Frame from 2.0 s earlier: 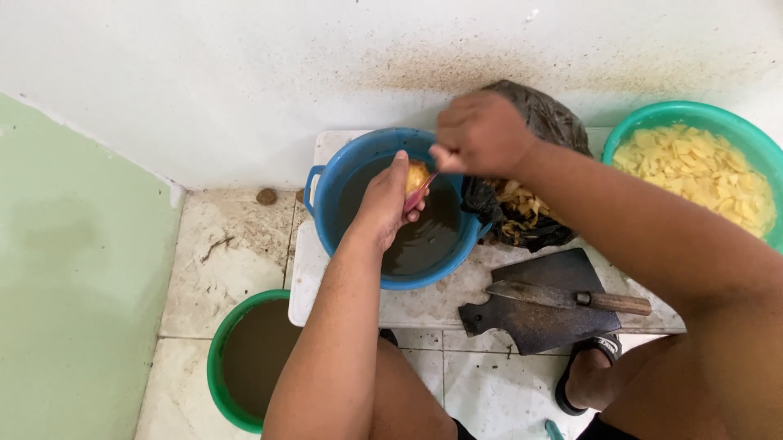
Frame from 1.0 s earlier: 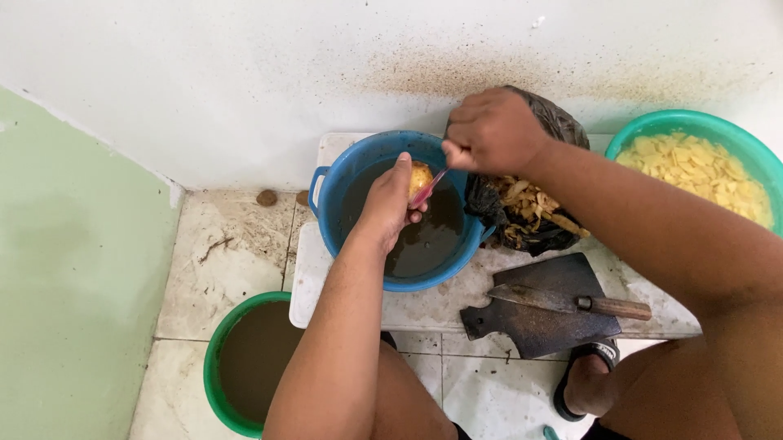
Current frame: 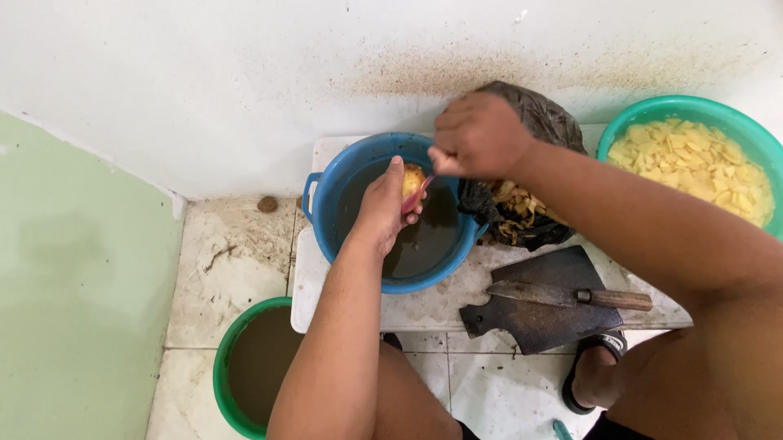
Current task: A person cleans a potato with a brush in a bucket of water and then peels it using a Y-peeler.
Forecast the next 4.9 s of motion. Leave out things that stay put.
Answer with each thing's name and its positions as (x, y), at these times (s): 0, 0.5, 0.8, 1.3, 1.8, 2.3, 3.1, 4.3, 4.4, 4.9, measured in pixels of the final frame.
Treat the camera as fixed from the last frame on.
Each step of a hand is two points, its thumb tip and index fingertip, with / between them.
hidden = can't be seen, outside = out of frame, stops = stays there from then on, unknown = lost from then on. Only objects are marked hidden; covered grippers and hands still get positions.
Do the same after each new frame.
yellow potato: (412, 185) (404, 180) (401, 183) (409, 186) (410, 184) (414, 186) (414, 189) (399, 172) (399, 172) (392, 174)
pink toothbrush: (427, 181) (432, 161) (430, 160) (433, 143) (440, 144) (439, 145) (440, 153) (429, 173) (422, 200) (434, 139)
left hand: (397, 157)/(419, 179) (387, 148)/(413, 170) (383, 152)/(410, 174) (392, 152)/(417, 176) (386, 151)/(420, 173) (391, 151)/(424, 176) (396, 152)/(425, 174) (373, 145)/(409, 154) (373, 143)/(406, 146) (370, 150)/(400, 157)
right hand: (432, 152)/(456, 154) (436, 124)/(471, 129) (432, 124)/(469, 134) (443, 113)/(467, 128) (454, 113)/(468, 131) (449, 115)/(468, 129) (451, 126)/(473, 140) (432, 148)/(467, 153) (425, 188)/(451, 185) (457, 105)/(480, 127)

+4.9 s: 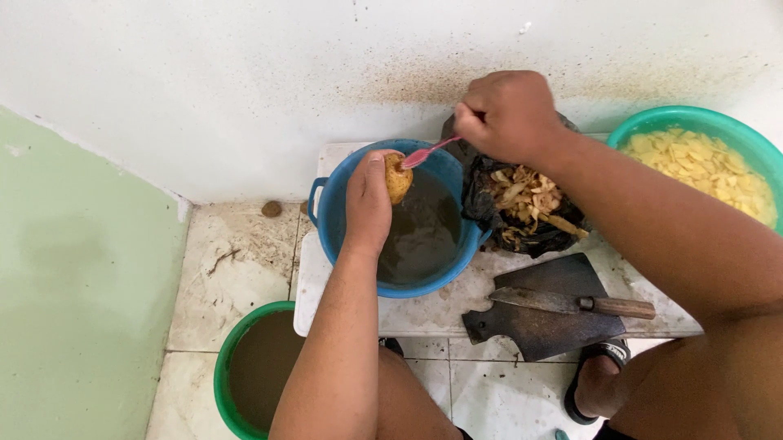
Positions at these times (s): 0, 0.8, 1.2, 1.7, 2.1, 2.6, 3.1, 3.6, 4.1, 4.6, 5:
yellow potato: (396, 178) (405, 182) (405, 185) (403, 187) (408, 189) (413, 191) (411, 193) (410, 196) (413, 196) stops
pink toothbrush: (438, 145) (434, 156) (435, 154) (433, 160) (433, 163) (429, 171) (430, 170) (438, 164) (448, 161) (448, 164) (438, 176)
left hand: (375, 155)/(404, 162) (382, 154)/(414, 168) (387, 157)/(407, 176) (383, 156)/(405, 176) (385, 158)/(414, 179) (395, 159)/(422, 175) (394, 159)/(423, 182) (392, 161)/(424, 182) (396, 162)/(422, 184) (400, 164)/(423, 187) (403, 167)/(426, 190)
right hand: (461, 112)/(484, 134) (447, 120)/(473, 137) (453, 118)/(474, 134) (452, 123)/(470, 143) (445, 130)/(464, 152) (440, 137)/(461, 159) (442, 139)/(463, 160) (451, 136)/(470, 157) (460, 129)/(478, 150) (458, 135)/(484, 151) (444, 143)/(467, 164)

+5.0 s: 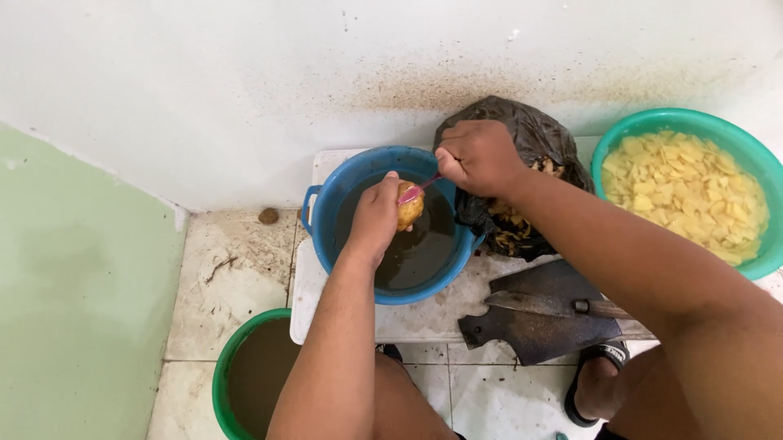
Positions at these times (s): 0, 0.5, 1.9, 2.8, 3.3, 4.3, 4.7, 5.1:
yellow potato: (409, 205) (409, 203) (388, 191) (397, 206) (392, 204) (379, 194) (378, 184) (385, 183)
pink toothbrush: (431, 181) (435, 176) (410, 166) (424, 169) (427, 171) (423, 174) (418, 247) (426, 162)
left hand: (394, 173)/(418, 195) (393, 173)/(419, 198) (364, 165)/(396, 182) (390, 168)/(421, 199) (385, 169)/(413, 195) (363, 160)/(388, 181) (368, 168)/(376, 172) (363, 157)/(396, 171)
right hand: (435, 148)/(459, 168) (445, 148)/(464, 164) (426, 129)/(447, 146) (429, 135)/(453, 151) (434, 138)/(454, 156) (429, 143)/(458, 156) (413, 228)/(441, 216) (440, 127)/(464, 141)

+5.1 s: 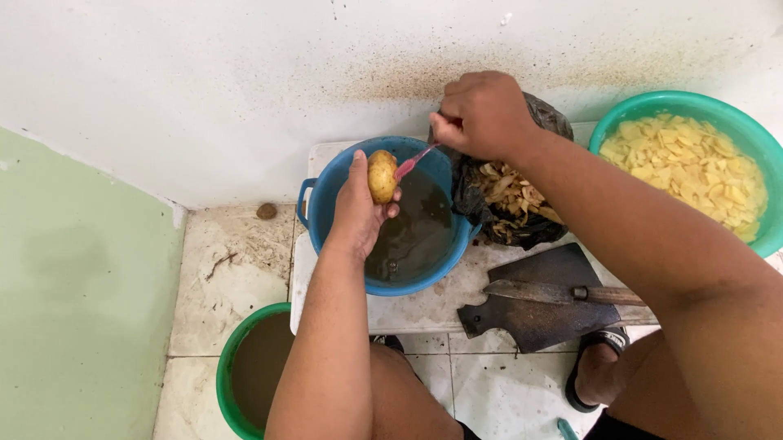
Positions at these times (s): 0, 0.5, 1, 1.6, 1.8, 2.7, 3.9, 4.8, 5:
pink toothbrush: (422, 154) (419, 161) (409, 176) (419, 161) (414, 167) (409, 172) (411, 171) (406, 172) (416, 160)
left hand: (358, 150)/(392, 163) (380, 159)/(406, 178) (376, 163)/(404, 177) (367, 161)/(394, 172) (369, 162)/(398, 174) (366, 167)/(397, 176) (368, 172)/(393, 176) (375, 171)/(405, 179) (375, 170)/(403, 178)
right hand: (436, 118)/(460, 132) (426, 126)/(454, 136) (409, 142)/(438, 146) (429, 125)/(445, 135) (418, 135)/(441, 146) (410, 139)/(439, 142) (408, 137)/(435, 140) (403, 137)/(433, 147) (419, 126)/(452, 133)

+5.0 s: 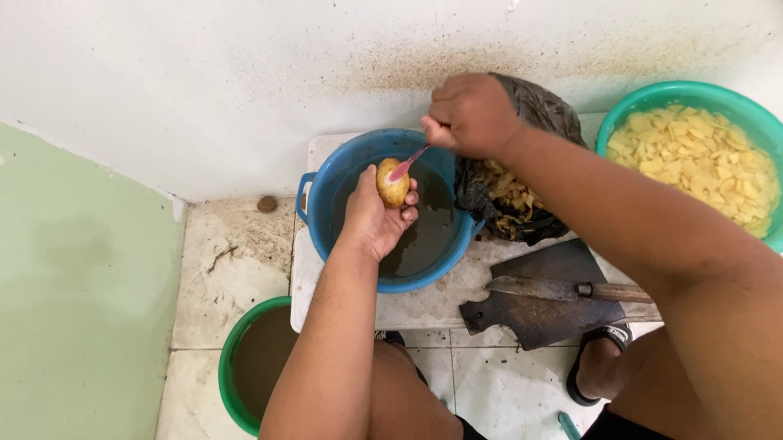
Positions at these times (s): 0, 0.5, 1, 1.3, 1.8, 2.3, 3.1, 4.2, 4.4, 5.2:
pink toothbrush: (417, 154) (425, 158) (426, 158) (419, 158) (423, 166) (424, 171) (420, 173) (422, 171) (422, 163) (433, 168)
left hand: (376, 165)/(405, 172) (382, 164)/(411, 173) (373, 164)/(405, 168) (378, 163)/(408, 170) (379, 165)/(409, 173) (379, 165)/(412, 175) (380, 169)/(410, 180) (376, 158)/(403, 168) (386, 160)/(414, 168) (379, 153)/(394, 161)
right hand: (421, 119)/(455, 126) (428, 121)/(459, 134) (429, 123)/(450, 131) (425, 123)/(456, 131) (430, 129)/(462, 138) (425, 138)/(457, 146) (419, 139)/(454, 151) (425, 139)/(451, 147) (426, 130)/(454, 143) (435, 139)/(474, 148)

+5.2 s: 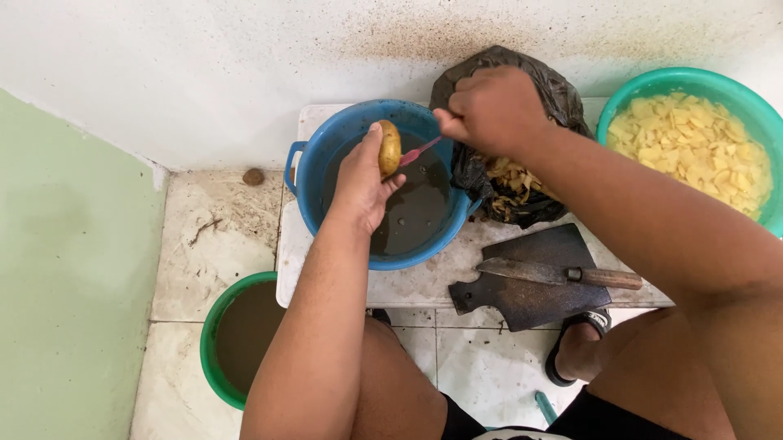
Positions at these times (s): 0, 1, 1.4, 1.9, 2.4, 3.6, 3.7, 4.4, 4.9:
yellow potato: (389, 148) (391, 156) (389, 159) (394, 159) (399, 161) (399, 162) (397, 165) (403, 163) (408, 163)
pink toothbrush: (429, 144) (415, 140) (424, 121) (426, 126) (428, 126) (429, 133) (428, 133) (429, 141) (430, 142)
left hand: (375, 124)/(390, 134) (370, 121)/(404, 139) (368, 124)/(404, 139) (377, 123)/(409, 143) (382, 124)/(413, 144) (383, 125)/(416, 144) (383, 128)/(415, 147) (388, 128)/(419, 148) (393, 128)/(423, 148)
right hand: (433, 113)/(474, 125) (426, 103)/(447, 121) (442, 82)/(463, 102) (443, 90)/(464, 115) (443, 90)/(465, 117) (449, 89)/(466, 126) (449, 92)/(465, 124) (445, 112)/(461, 131) (443, 109)/(462, 130)

